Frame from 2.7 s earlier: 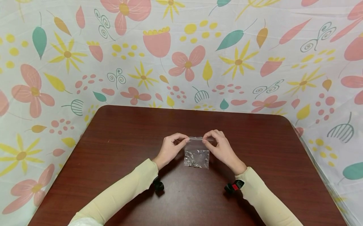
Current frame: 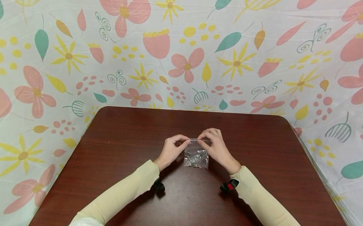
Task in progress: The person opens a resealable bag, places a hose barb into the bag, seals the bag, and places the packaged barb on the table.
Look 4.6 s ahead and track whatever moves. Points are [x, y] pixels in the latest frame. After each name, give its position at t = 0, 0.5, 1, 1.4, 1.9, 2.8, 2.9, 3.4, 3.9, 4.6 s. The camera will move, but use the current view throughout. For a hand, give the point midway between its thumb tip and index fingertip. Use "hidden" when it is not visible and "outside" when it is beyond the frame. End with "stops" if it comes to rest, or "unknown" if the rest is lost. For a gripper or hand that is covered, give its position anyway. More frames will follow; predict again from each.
right hand: [204, 141] [203, 141] [201, 142] [201, 142] [201, 142] [202, 142] [202, 143] [205, 142] [211, 141] [216, 141]

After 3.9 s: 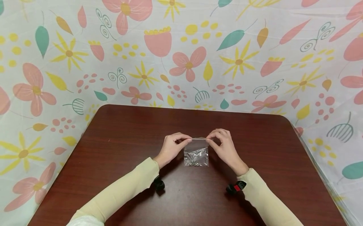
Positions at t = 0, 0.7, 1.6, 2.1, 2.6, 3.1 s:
left hand: [198, 140] [198, 140] [195, 132] [194, 132] [193, 133] [194, 137]

